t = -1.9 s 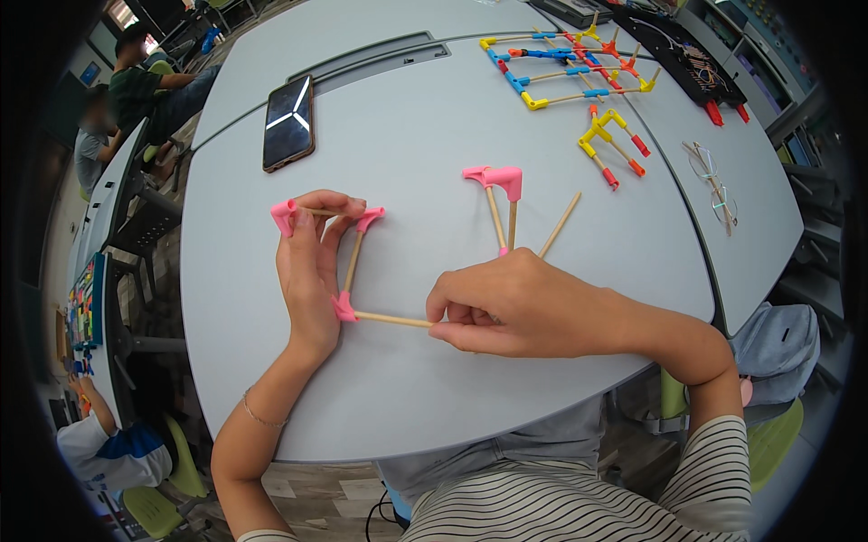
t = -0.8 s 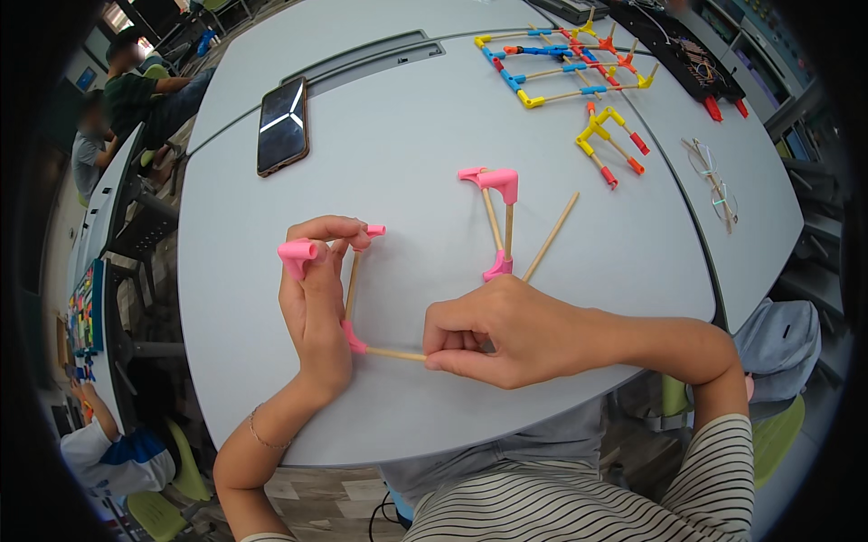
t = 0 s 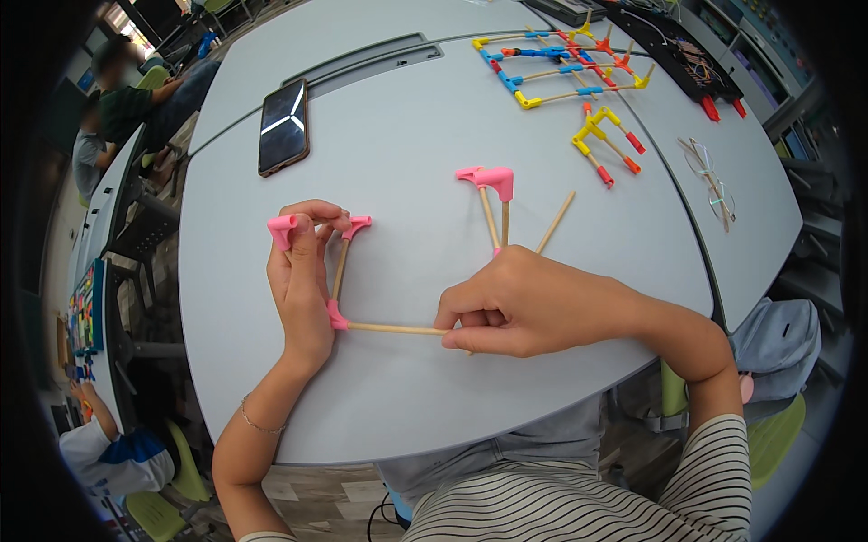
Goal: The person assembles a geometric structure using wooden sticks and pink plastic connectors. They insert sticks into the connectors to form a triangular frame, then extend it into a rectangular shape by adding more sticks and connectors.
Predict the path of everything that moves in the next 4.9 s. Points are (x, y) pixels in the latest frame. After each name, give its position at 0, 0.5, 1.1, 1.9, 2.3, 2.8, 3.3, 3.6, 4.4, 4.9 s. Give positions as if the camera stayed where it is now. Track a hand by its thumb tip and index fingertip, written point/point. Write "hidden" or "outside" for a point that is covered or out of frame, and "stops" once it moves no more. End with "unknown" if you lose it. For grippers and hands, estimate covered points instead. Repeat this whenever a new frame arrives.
stick triangle with pink connectors: (323, 253) (325, 249) (354, 250) (337, 235) (355, 235) (342, 240) (342, 241) (339, 241) (328, 238) (324, 236)
stick triangle with pink connectors: (491, 209) (491, 209) (491, 209) (491, 209) (491, 209) (484, 173) (487, 165) (484, 163) (517, 146) (515, 140)
long wooden stick: (448, 332) (446, 324) (447, 328) (465, 328) (459, 340) (463, 317) (464, 316) (464, 315) (460, 294) (458, 291)
left hand: (296, 216)/(335, 214) (325, 216)/(311, 185) (389, 265)/(374, 225) (445, 323)/(441, 282) (453, 356)/(445, 316) (449, 329)/(443, 314) (453, 326)/(442, 316) (453, 325)/(441, 316) (444, 306)/(445, 291) (442, 302)/(446, 285)
right hand: (455, 345)/(459, 336) (457, 335)/(468, 330) (454, 339)/(465, 327) (451, 312)/(453, 301) (460, 281)/(460, 271) (456, 258)/(454, 249) (457, 256)/(459, 249) (455, 264)/(459, 257) (507, 146)/(552, 116) (514, 188)/(519, 176)

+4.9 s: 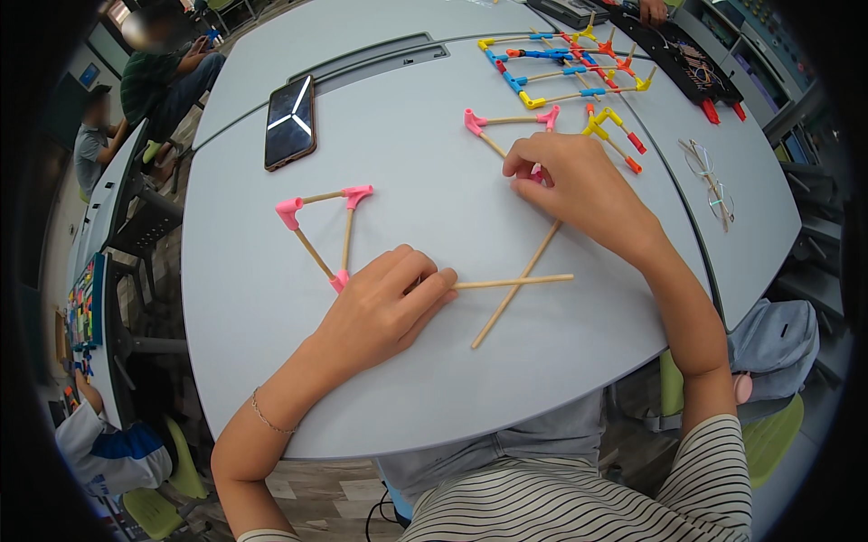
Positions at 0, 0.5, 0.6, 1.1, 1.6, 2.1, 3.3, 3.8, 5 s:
stick triangle with pink connectors: (330, 229) (316, 223) (316, 222) (307, 214) (296, 194) (275, 208) (266, 215) (266, 215) (273, 211)
stick triangle with pink connectors: (519, 138) (516, 147) (519, 147) (510, 153) (445, 202) (491, 144) (488, 140) (495, 131) (487, 154)
long wooden stick: (462, 286) (454, 264) (455, 264) (445, 258) (414, 259) (411, 239) (404, 227) (403, 224) (415, 242)
left hand: (446, 297)/(450, 280) (428, 279)/(454, 246) (429, 279)/(455, 247) (411, 282)/(464, 240) (415, 274)/(444, 243) (395, 246)/(415, 229) (387, 238)/(408, 216) (387, 235)/(406, 214) (400, 253)/(419, 231)
right hand: (518, 185)/(523, 173) (533, 153)/(577, 178) (535, 154)/(571, 176) (528, 135)/(532, 157) (462, 253)/(478, 239) (461, 224)/(480, 202) (464, 217)/(478, 202) (470, 209)/(483, 199) (464, 218)/(475, 221)

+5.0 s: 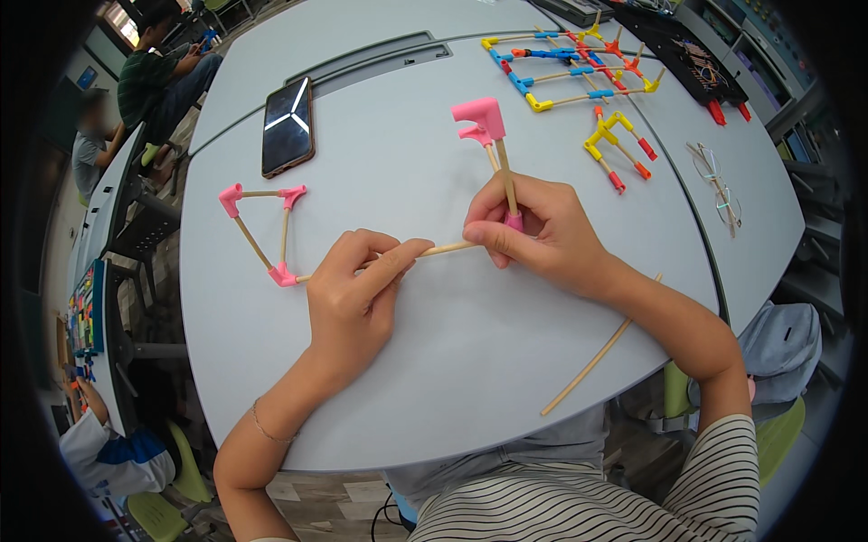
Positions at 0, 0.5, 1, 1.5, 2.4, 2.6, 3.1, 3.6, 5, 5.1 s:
stick triangle with pink connectors: (269, 224) (261, 264) (260, 263) (275, 253) (287, 251) (299, 229) (316, 200) (313, 252) (358, 423) (357, 419)
stick triangle with pink connectors: (494, 161) (486, 201) (484, 196) (498, 158) (513, 140) (526, 120) (543, 118) (534, 125) (546, 245) (542, 239)
long wooden stick: (418, 253) (432, 290) (428, 289) (413, 270) (433, 253) (441, 235) (448, 225) (461, 245) (498, 369) (496, 364)
long wooden stick: (608, 347) (608, 347) (608, 347) (608, 347) (551, 366) (585, 332) (284, 78) (192, 133) (421, 238) (414, 238)
left hand: (402, 264)/(421, 243) (437, 291)/(433, 277) (437, 289)/(436, 276) (543, 423)/(576, 382) (494, 386)/(526, 355) (436, 331)/(479, 303) (275, 161)/(291, 152) (209, 157)/(223, 141) (429, 251)/(443, 223) (452, 226)/(453, 213)
right hand: (470, 230)/(481, 232) (453, 256)/(464, 252) (454, 255)/(461, 250) (474, 204)/(473, 217) (511, 180)/(485, 121) (523, 168)/(501, 99) (531, 165)/(523, 96) (530, 151)/(529, 89) (496, 177)/(474, 212) (488, 184)/(461, 206)

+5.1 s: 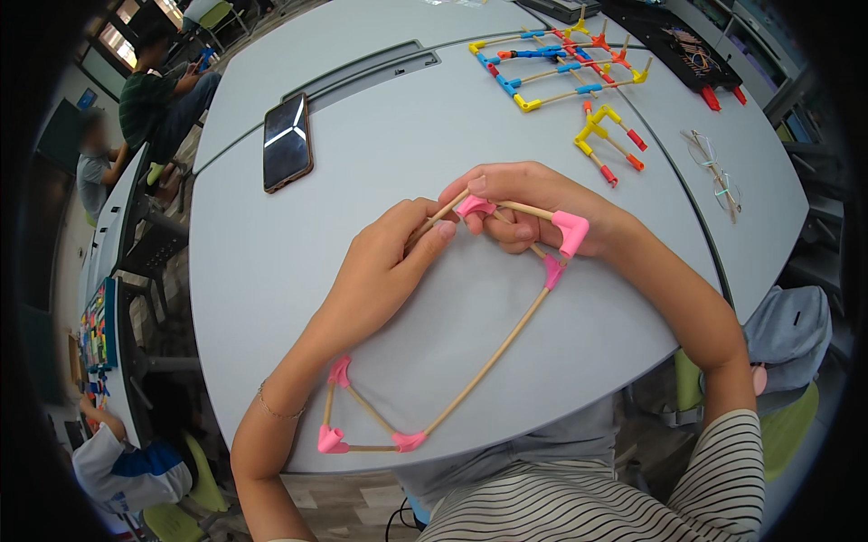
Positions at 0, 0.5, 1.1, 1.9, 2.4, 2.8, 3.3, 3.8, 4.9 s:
stick triangle with pink connectors: (359, 417) (353, 405) (349, 400) (342, 414) (353, 338) (351, 298) (344, 292) (341, 314) (340, 292)
stick triangle with pink connectors: (533, 236) (540, 229) (540, 237) (542, 270) (583, 209) (594, 193) (602, 201) (590, 212) (587, 207)
long wooden stick: (494, 360) (493, 352) (486, 357) (480, 387) (494, 322) (493, 296) (487, 290) (486, 307) (484, 299)
long wooden stick: (408, 241) (441, 231) (444, 229) (461, 242) (422, 211) (433, 172) (427, 173) (422, 194) (441, 186)
left hand: (446, 228)/(447, 215) (444, 230)/(472, 220) (451, 229)/(472, 229) (465, 243)/(468, 269) (404, 210)/(424, 237) (376, 221)/(390, 234) (369, 244)/(363, 229) (346, 264)/(337, 259) (361, 218)/(361, 215)
right hand: (476, 185)/(453, 208) (483, 177)/(465, 199) (482, 190)/(468, 208) (483, 221)/(467, 233) (525, 154)/(489, 172) (540, 122)/(503, 138) (557, 123)/(510, 139) (523, 143)/(493, 162) (525, 152)/(498, 160)

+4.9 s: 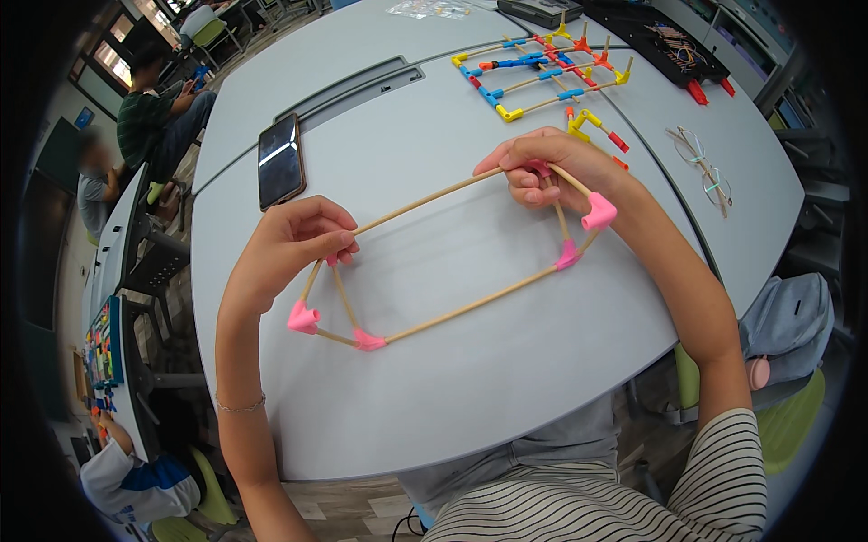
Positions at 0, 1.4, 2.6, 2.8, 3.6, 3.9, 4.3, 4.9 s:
stick triangle with pink connectors: (334, 305) (330, 303) (314, 249) (313, 247) (315, 251) (317, 234) (314, 241) (315, 244)
stick triangle with pink connectors: (570, 211) (565, 215) (538, 138) (533, 141) (540, 148) (539, 139) (537, 144) (542, 148)
long wooden stick: (472, 306) (468, 311) (458, 253) (453, 255) (456, 261) (455, 245) (453, 253) (455, 256)
long wooden stick: (426, 199) (425, 200) (406, 157) (406, 162) stops
left hand: (351, 234)/(351, 231) (322, 199)/(366, 195) (285, 218)/(319, 183) (295, 216)/(323, 186) (297, 222)/(323, 197) (292, 216)/(324, 186) (288, 223)/(319, 191) (294, 227)/(317, 194)
right hand: (505, 161)/(481, 171) (503, 156)/(484, 167) (531, 111)/(495, 112) (527, 110)/(494, 107) (540, 118)/(503, 116) (550, 108)/(506, 110) (553, 110)/(507, 111) (556, 117)/(510, 115)

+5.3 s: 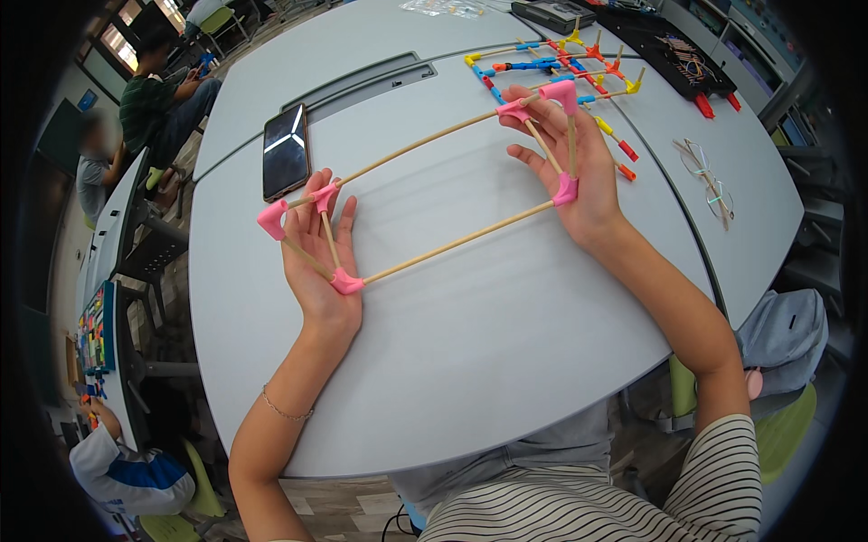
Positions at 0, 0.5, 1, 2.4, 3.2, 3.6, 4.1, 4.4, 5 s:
stick triangle with pink connectors: (315, 233) (323, 238) (326, 236) (329, 228) (335, 236) stops
stick triangle with pink connectors: (547, 133) (542, 140) (542, 149) (535, 155) (537, 171) stops
long wooden stick: (458, 243) (464, 247) (463, 252) (455, 249) (457, 258) stops
long wooden stick: (415, 145) (422, 162) (425, 170) stops
left hand: (287, 209)/(317, 175) (279, 217)/(325, 180) (272, 210)/(328, 186) (273, 203)/(329, 172) (290, 207)/(331, 203) stops
right hand: (574, 96)/(514, 95) (569, 100)/(514, 102) (564, 114)/(517, 114) (559, 96)/(502, 120) (547, 107)/(508, 145) (545, 108)/(516, 151) stops

